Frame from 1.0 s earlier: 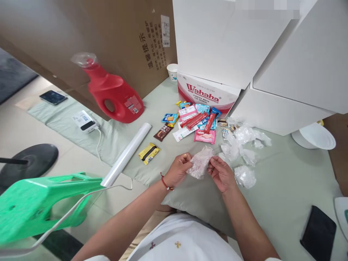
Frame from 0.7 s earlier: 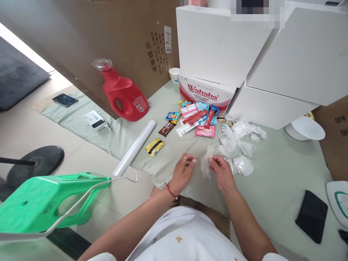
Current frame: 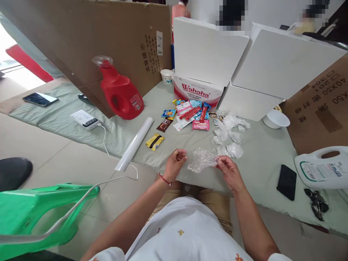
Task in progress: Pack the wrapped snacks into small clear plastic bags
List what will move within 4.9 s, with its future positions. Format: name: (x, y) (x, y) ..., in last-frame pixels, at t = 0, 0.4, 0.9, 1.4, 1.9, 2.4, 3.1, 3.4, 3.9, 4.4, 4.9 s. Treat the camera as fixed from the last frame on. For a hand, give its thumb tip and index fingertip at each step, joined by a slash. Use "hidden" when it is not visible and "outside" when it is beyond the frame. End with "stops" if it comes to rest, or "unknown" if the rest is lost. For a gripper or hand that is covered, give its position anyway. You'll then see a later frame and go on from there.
clear plastic wrap sheet: (202, 159) (204, 155) (212, 155) (211, 153) (202, 156) (199, 161) (186, 163) (195, 162) (193, 166) (191, 165) (200, 166)
left hand: (190, 156)/(186, 155) (204, 161)/(199, 164) (211, 161)/(205, 165) (205, 160)/(202, 162) (179, 155)/(175, 156) (190, 158)/(184, 159) (163, 164)/(158, 160) (189, 162)/(187, 154) (170, 143)/(168, 151) (172, 146)/(171, 152) (191, 156)/(193, 152)
right hand: (219, 161)/(219, 163) (215, 161)/(215, 163) (221, 159)/(222, 161) (229, 161)/(222, 157) (227, 165)/(229, 164) (224, 154)/(225, 154) (205, 159)/(206, 160) (203, 160)/(203, 161) (223, 167)/(223, 170) (204, 150)/(202, 152) (211, 150)/(211, 154)

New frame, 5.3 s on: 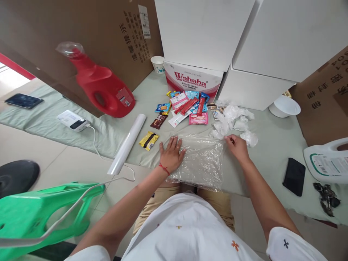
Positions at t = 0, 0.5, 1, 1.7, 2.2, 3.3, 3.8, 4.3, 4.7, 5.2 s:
clear plastic wrap sheet: (199, 161) (200, 159) (198, 159) (197, 158) (191, 156) (191, 156) (191, 156) (191, 156) (191, 156) (192, 160)
small brown and white snack packet: hidden (223, 109) (223, 109) (223, 105) (193, 159) hidden hidden hidden hidden hidden
small white and blue snack packet: (216, 115) (216, 115) (216, 115) (216, 115) (216, 115) (194, 161) (199, 160) (199, 160) hidden hidden
small brown and white snack packet: (213, 108) (213, 108) (213, 108) (213, 108) (213, 108) (213, 108) (212, 105) (225, 115) (195, 161) (199, 160)
right hand: (226, 137)/(225, 140) (232, 111)/(230, 111) (231, 127)/(231, 127) (226, 104)/(229, 103) (192, 164)/(189, 152) (195, 165)/(188, 153) (213, 111)/(211, 105) (217, 121)/(213, 111) (195, 162)/(191, 149) (206, 141)/(204, 139)

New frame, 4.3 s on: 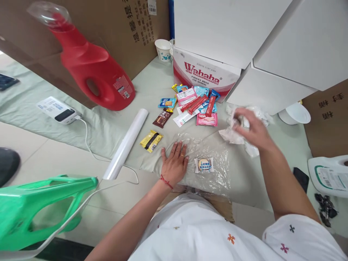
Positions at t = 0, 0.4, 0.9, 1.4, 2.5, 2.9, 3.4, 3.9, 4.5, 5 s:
clear plastic wrap sheet: (201, 165) (201, 165) (199, 166) (204, 177) (197, 169) (194, 162) (195, 163) (195, 165) (191, 171) (192, 176)
small brown and white snack packet: (239, 120) (201, 166) (204, 165) (204, 164) (205, 162) (200, 161) (206, 161) (210, 163) (196, 163) hidden
left hand: (187, 157)/(187, 145) (184, 153)/(182, 142) (195, 144)/(202, 132) (188, 172)/(200, 170) (187, 168)/(200, 160) (177, 153)/(175, 152) (203, 171)/(212, 167) (201, 171)/(211, 166) (185, 160)/(193, 149) (187, 174)/(182, 177)
right hand: (232, 127)/(228, 115) (204, 170)/(200, 155) (213, 145)/(212, 142) (218, 174)/(212, 173) (215, 157)/(211, 159) (212, 159)/(211, 161) (219, 157)/(217, 154) (217, 164)/(219, 164) (198, 166)/(198, 156) (197, 169)/(194, 161)

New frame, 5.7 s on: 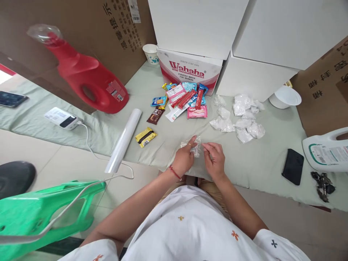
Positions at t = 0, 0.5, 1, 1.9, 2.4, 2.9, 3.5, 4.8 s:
clear plastic wrap sheet: (192, 148) (189, 150) (185, 153) (274, 138) (282, 110) stops
second clear plastic wrap sheet: (244, 136) (244, 136) (244, 136) (244, 136) (244, 136) (210, 154) (203, 157) (206, 166)
left hand: (192, 154)/(195, 136) (187, 150)/(188, 142) (188, 156)/(187, 146) (179, 155)/(181, 151) (178, 155)/(181, 151) (204, 162)/(201, 153) (187, 155)/(185, 160) (186, 164)/(184, 173)
right hand: (204, 150)/(200, 143) (192, 159)/(193, 147) (187, 159)/(184, 145) (283, 135)/(276, 138) (259, 122)/(258, 121) (213, 159)/(212, 158) (215, 167)/(213, 168) (232, 167)/(232, 168)

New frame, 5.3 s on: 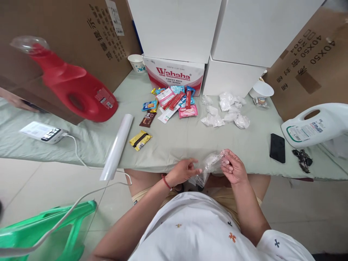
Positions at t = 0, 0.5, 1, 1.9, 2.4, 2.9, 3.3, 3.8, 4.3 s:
second clear plastic wrap sheet: (209, 165) (217, 162) (213, 147) (192, 150) (196, 149) (200, 149) (200, 151) (201, 162) (199, 156)
left hand: (203, 172)/(199, 168) (215, 169)/(208, 152) (195, 147)/(191, 152) (165, 137)/(162, 140) (177, 137)/(173, 142) (177, 143)/(171, 148) (178, 148)/(182, 142) (185, 149)/(188, 152) unknown
right hand: (224, 154)/(224, 155) (227, 144)/(225, 146) (240, 136)/(237, 135) (214, 149)/(216, 151) (220, 145)/(222, 147) (224, 147)/(225, 151) (226, 152)/(227, 156) (198, 152)/(198, 148) (189, 127)/(189, 129)

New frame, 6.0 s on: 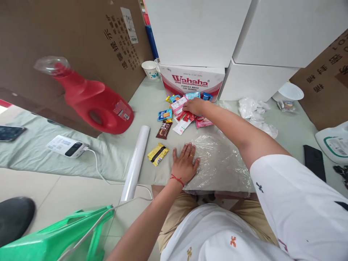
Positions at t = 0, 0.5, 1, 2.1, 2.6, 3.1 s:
pair of long red snack bars: hidden (212, 142) (215, 163) stops
long yellow snack bar: (168, 120) (168, 120) (168, 120) hidden (212, 160) (210, 163)
left hand: (198, 158)/(195, 146) (198, 158)/(196, 146) (197, 156)/(196, 145) (196, 157)/(195, 146) (196, 157)/(196, 146) (190, 154)/(189, 144)

